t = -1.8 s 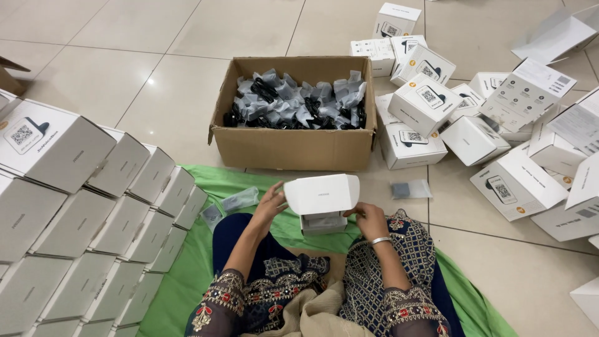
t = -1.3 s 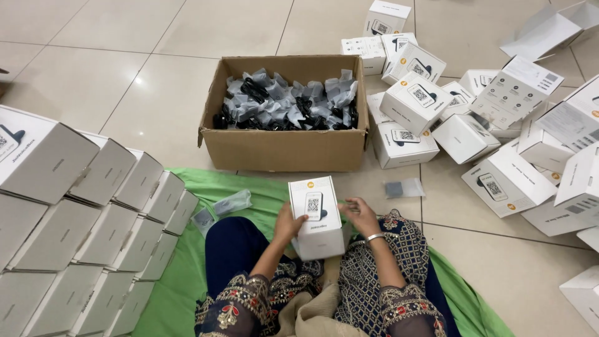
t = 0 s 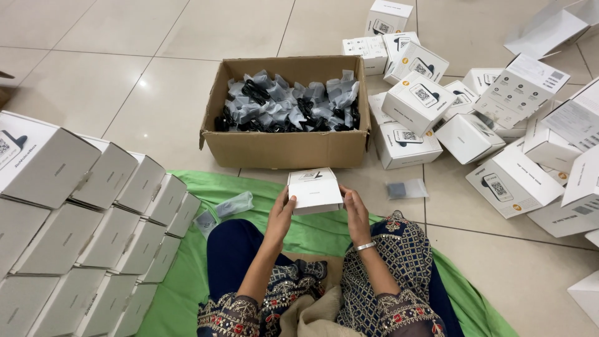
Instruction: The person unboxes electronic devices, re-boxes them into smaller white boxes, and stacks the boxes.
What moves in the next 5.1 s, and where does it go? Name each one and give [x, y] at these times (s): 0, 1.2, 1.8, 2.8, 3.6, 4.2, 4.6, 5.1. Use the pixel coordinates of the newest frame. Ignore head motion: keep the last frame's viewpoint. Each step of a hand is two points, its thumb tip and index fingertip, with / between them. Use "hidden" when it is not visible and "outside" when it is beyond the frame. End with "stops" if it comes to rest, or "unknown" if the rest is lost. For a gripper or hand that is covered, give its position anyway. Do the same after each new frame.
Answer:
white product box with QR code: [314, 191] outside [26, 153] hidden hidden hidden hidden hidden
white product box with QR code: hidden hidden hidden outside [347, 188] [309, 207] [314, 199] [307, 217]
left hand: [293, 197]/[287, 188] [50, 237]/outside [42, 227]/outside [536, 314]/[536, 277] [336, 207]/[315, 195] [296, 220]/[302, 228] [301, 227]/[307, 229] [283, 207]/[295, 209]
right hand: [348, 195]/[339, 185] [91, 214]/[68, 161] [63, 232]/[29, 179] outside [335, 219]/[378, 169] [317, 257]/[316, 204] [329, 222]/[349, 201] [328, 223]/[326, 227]

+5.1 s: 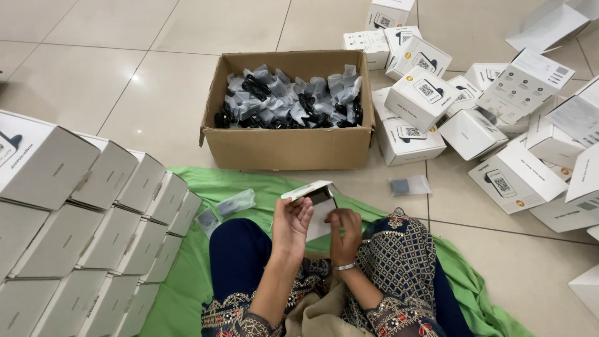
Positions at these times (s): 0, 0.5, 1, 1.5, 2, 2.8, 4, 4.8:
white product box with QR code: [312, 208] [309, 204] [303, 206] [302, 206] [301, 207] [301, 209] [300, 200] [300, 200]
left hand: [287, 198]/[299, 200] [304, 203]/[316, 209] [312, 209]/[301, 200] [300, 226]/[293, 203] [300, 224]/[304, 208] [296, 217]/[301, 205] [321, 112]/[324, 110] [314, 122]/[321, 114]
right hand: [332, 213]/[330, 218] [303, 243]/[304, 216] [306, 258]/[309, 231] [302, 256]/[309, 227] [304, 254]/[310, 241] [312, 246]/[311, 230] [334, 168]/[335, 164] [336, 166]/[337, 163]

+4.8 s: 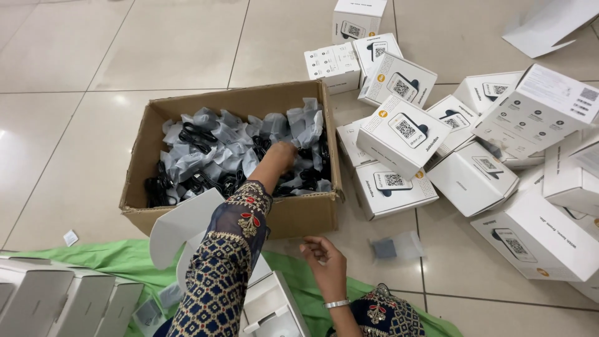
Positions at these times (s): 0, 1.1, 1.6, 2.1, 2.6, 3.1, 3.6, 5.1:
adapter in translucent wrap: hidden [241, 309] [251, 320] [261, 322] [267, 316] [271, 317] [272, 316] hidden
coiled black cable: hidden [259, 336] outside hidden hidden hidden hidden hidden
left hand: [283, 169]/[291, 156] [263, 316]/[240, 304] [241, 311]/[249, 301] [249, 320]/[255, 313] [269, 330]/[257, 322] [266, 332]/[252, 308] [256, 324]/[255, 309] [250, 294]/[244, 278]
right hand: [303, 248]/[305, 240] [288, 294]/[287, 286] outside/[263, 316] [276, 324]/[269, 304] [275, 328]/[267, 300] [287, 323]/[267, 306] [282, 322]/[271, 305] [284, 326]/[281, 285]

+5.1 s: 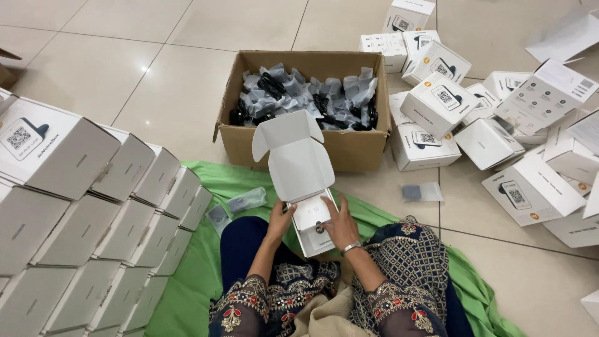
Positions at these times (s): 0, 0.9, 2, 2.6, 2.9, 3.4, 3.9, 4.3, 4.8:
white product box with QR code: [311, 208] [321, 221] [320, 222] [320, 220] [322, 220] [321, 219] [324, 213] [327, 227] [329, 213]
left hand: [295, 205]/[289, 196] [284, 199]/[297, 188] [290, 207]/[294, 200] [288, 205]/[293, 198] [296, 213]/[294, 197] [294, 213]/[287, 197] [277, 182]/[302, 184] [313, 219]/[298, 193] [311, 203]/[305, 200]
right hand: [323, 227]/[327, 194] [360, 213]/[354, 214] [356, 203]/[349, 203] [355, 201]/[348, 202] [357, 204]/[349, 203] [355, 205]/[347, 206] [365, 194]/[353, 193] [341, 212]/[348, 195] [349, 203]/[348, 206]

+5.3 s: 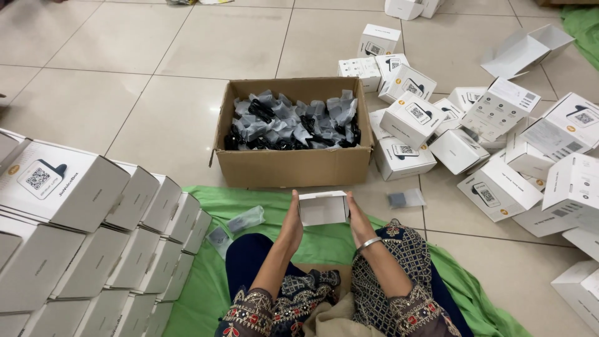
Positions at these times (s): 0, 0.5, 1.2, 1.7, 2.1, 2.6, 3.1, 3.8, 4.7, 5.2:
white product box with QR code: [323, 208] [321, 201] [141, 136] [39, 160] [64, 181] stops
white product box with QR code: [412, 120] [412, 120] [412, 120] [412, 120] [412, 120] [412, 120] [414, 119] [355, 205] [333, 217] [334, 212]
left hand: [295, 194]/[300, 198] [308, 210]/[294, 187] [154, 187]/[129, 162] [73, 196]/[26, 179] [302, 171]/[296, 149] [411, 168]/[408, 146] [369, 179]/[363, 162] [344, 203]/[325, 194] [300, 202]/[300, 200] [337, 247]/[333, 213]
right hand: [350, 194]/[347, 193] [335, 207]/[350, 183] [189, 178]/[194, 122] [114, 187]/[107, 137] [303, 185]/[313, 156] [409, 149]/[444, 119] [409, 141]/[437, 106] [362, 243]/[384, 181] [364, 225]/[368, 221] [337, 230]/[335, 218]

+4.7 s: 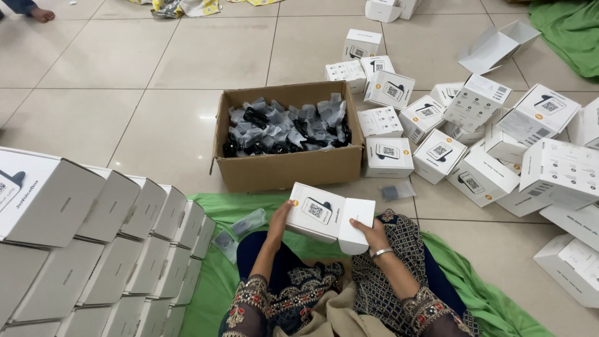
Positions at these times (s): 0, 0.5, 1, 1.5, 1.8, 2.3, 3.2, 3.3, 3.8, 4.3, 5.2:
white product box with QR code: [323, 215] [323, 210] [321, 217] [313, 210] [314, 208] [313, 207] [309, 204] stops
adapter in translucent wrap: hidden hidden hidden hidden hidden hidden hidden hidden [337, 117] [343, 113] [291, 201]
coiled black cable: hidden hidden hidden hidden hidden hidden hidden hidden hidden [344, 138] [339, 217]
left hand: [290, 202]/[290, 200] [327, 243]/[322, 211] [307, 218]/[306, 217] [285, 156]/[270, 146] [315, 225]/[311, 209] [309, 231]/[312, 220] [333, 145]/[330, 141] [335, 133]/[334, 127] [336, 132]/[333, 118] [334, 127]/[335, 114] [305, 215]/[295, 207]
right hand: [352, 220]/[356, 216] [326, 227]/[324, 216] [324, 257]/[323, 241] [323, 252]/[314, 230] [322, 255]/[313, 233] [320, 252]/[318, 240] [344, 157]/[341, 152] [340, 152]/[338, 147] [342, 161]/[338, 147] [332, 158]/[336, 147] [344, 218]/[342, 213]

